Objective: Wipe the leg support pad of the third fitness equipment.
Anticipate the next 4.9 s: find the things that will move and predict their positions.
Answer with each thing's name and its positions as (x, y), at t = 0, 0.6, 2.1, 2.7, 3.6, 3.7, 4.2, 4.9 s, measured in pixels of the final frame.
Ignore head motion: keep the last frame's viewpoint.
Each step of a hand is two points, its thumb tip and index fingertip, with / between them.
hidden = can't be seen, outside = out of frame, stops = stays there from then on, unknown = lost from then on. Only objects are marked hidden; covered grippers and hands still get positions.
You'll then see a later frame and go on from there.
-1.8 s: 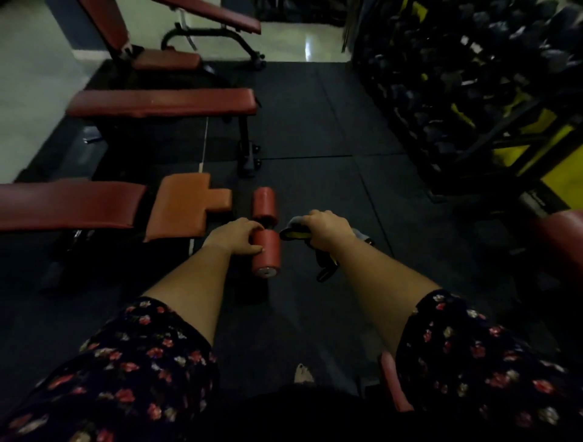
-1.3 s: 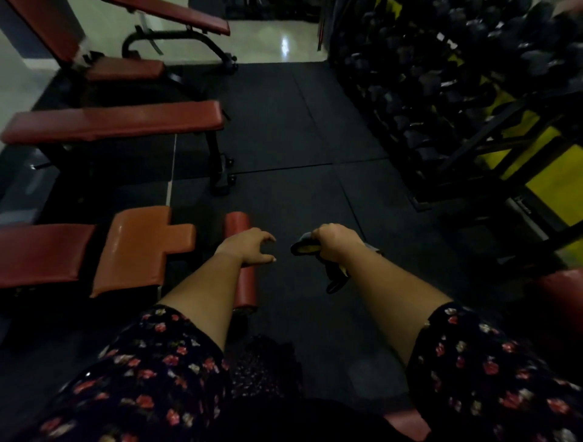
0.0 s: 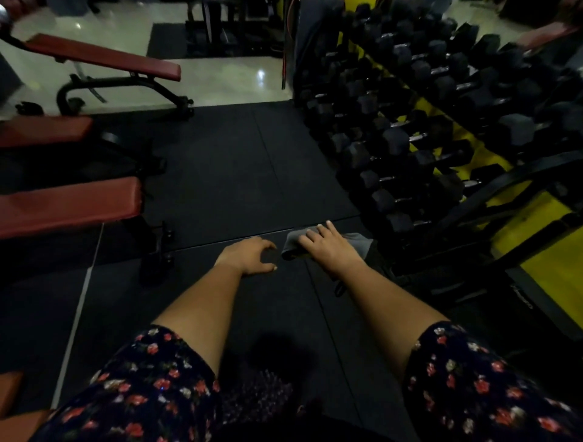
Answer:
grey cleaning cloth with yellow underside: (326, 244) (233, 186) (161, 318) (158, 357) (151, 344) (152, 343) (152, 344) (150, 368)
left hand: (276, 268)/(275, 246) (199, 207)/(194, 194) (167, 403)/(133, 423) (141, 411)/(113, 424) (157, 403)/(123, 413) (158, 402)/(120, 413) (164, 386)/(119, 411) (155, 398)/(120, 409)
right hand: (323, 252)/(301, 231) (238, 194)/(219, 184) (156, 327)/(137, 348) (164, 355)/(146, 367) (165, 351)/(146, 349) (165, 353)/(145, 350) (169, 352)/(141, 353) (156, 386)/(136, 393)

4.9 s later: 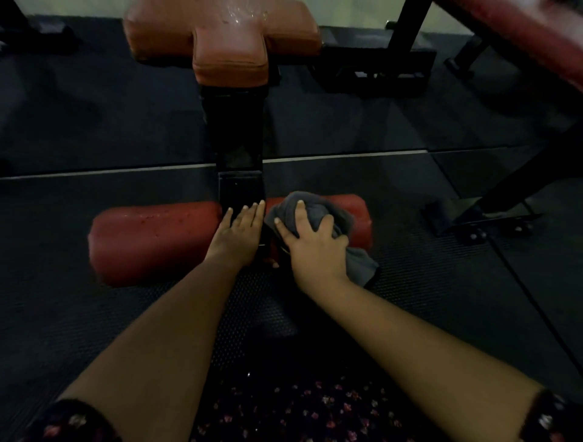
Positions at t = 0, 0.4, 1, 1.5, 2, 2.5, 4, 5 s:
grey cleaning cloth with yellow underside: (319, 228) (332, 200) (316, 195) (378, 214) (300, 234) (350, 241) (408, 272) (332, 187)
left hand: (269, 249)/(259, 199) (280, 265)/(258, 197) (280, 263)/(259, 197) (281, 264)/(260, 195) (278, 258)/(262, 200) (271, 254)/(264, 197) (275, 266)/(290, 213) (285, 255)/(304, 250)
right hand: (287, 244)/(279, 213) (304, 219)/(293, 193) (281, 193)/(268, 173) (372, 200)/(365, 178) (289, 254)/(268, 224) (341, 266)/(329, 225) (394, 282)/(410, 246) (301, 189)/(287, 175)

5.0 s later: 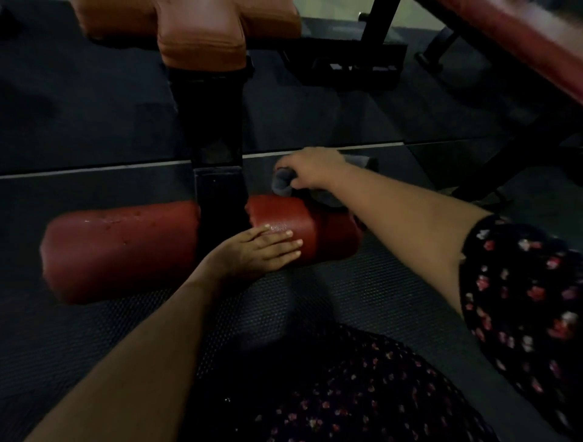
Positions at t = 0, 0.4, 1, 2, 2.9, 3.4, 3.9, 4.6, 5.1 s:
grey cleaning cloth with yellow underside: (319, 180) (277, 177) (364, 243) (203, 209) (195, 228) (182, 228) (135, 212) (103, 216) (211, 220)
left hand: (273, 255)/(293, 249) (263, 265)/(286, 219) (277, 264)/(279, 192) (123, 259)/(37, 194) (119, 282)/(48, 224) (113, 279)/(48, 222) (117, 285)/(31, 230) (114, 280)/(12, 232) (119, 282)/(96, 202)
right hand: (286, 184)/(270, 170) (277, 183)/(251, 180) (367, 244)/(370, 208) (204, 213)/(202, 174) (183, 223)/(160, 200) (164, 258)/(134, 238) (108, 202)/(96, 194) (74, 210)/(46, 203) (188, 201)/(174, 182)

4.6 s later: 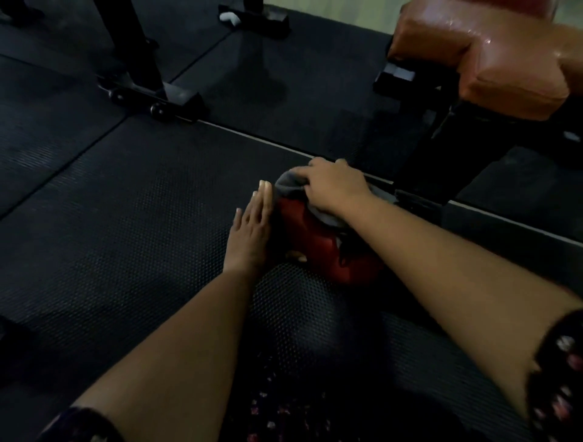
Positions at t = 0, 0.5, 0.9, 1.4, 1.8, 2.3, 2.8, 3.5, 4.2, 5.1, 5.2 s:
grey cleaning cloth with yellow underside: (321, 199) (399, 245) (380, 292) (353, 307) (327, 269) (321, 282) (411, 285) (412, 227) (295, 166) (396, 281) (396, 289)
left hand: (304, 253)/(269, 184) (305, 256)/(322, 186) (322, 220)/(322, 190) (317, 203)/(324, 194) (314, 204)/(324, 193) (310, 209)/(318, 194) (334, 235)/(348, 219) (333, 243)/(351, 223) (332, 239)/(351, 222) (356, 223)/(357, 203) (358, 225)/(361, 206)
right hand: (308, 185)/(291, 171) (389, 218)/(381, 195) (353, 315)/(352, 271) (321, 313)/(303, 288) (302, 284)/(288, 255) (289, 284)/(275, 268) (401, 282)/(416, 245) (387, 205)/(370, 190) (293, 176)/(266, 177) (373, 296)/(403, 256) (379, 294)/(412, 256)

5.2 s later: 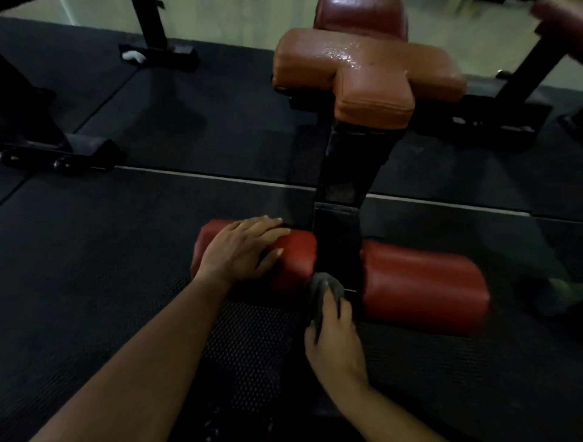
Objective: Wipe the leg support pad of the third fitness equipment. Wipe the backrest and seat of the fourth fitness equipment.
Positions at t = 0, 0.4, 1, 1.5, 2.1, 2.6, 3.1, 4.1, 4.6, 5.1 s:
grey cleaning cloth with yellow underside: (324, 301) (329, 259) (325, 261) (388, 293) hidden hidden hidden hidden hidden hidden
left hand: (278, 248)/(281, 228) (275, 251)/(276, 234) (276, 248)/(275, 233) (249, 219)/(242, 196) unknown
right hand: (311, 310)/(332, 266) (309, 291)/(327, 245) (318, 283)/(325, 249) (390, 299)/(366, 246) unknown

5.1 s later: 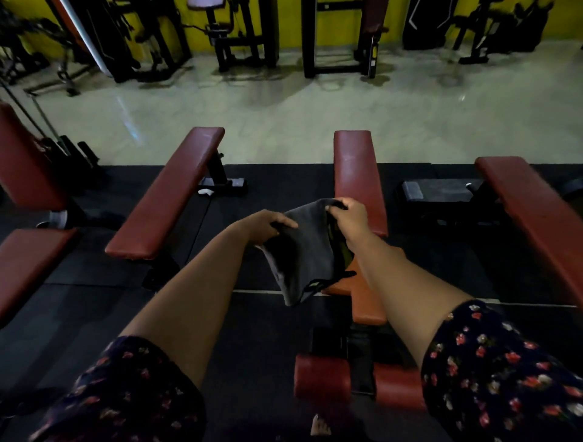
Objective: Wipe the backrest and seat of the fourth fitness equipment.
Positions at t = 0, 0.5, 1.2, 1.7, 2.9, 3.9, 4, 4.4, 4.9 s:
grey cleaning cloth with yellow underside: (305, 251) (307, 215) (251, 196) (231, 172) (335, 168) (352, 194) (353, 201) (359, 218) (343, 216)
left hand: (272, 235)/(294, 230) (306, 181)/(303, 191) (241, 165)/(239, 150) (234, 145)/(236, 152) (318, 142)/(330, 124) (363, 160)/(383, 159) (366, 166)/(388, 167) (373, 182)/(396, 185) (373, 184)/(393, 190)
right hand: (326, 209)/(327, 204) (300, 203)/(301, 195) (245, 182)/(262, 176) (245, 159)/(244, 149) (334, 147)/(344, 148) (366, 181)/(381, 184) (368, 187)/(384, 192) (372, 208)/(386, 216) (359, 214)/(368, 219)

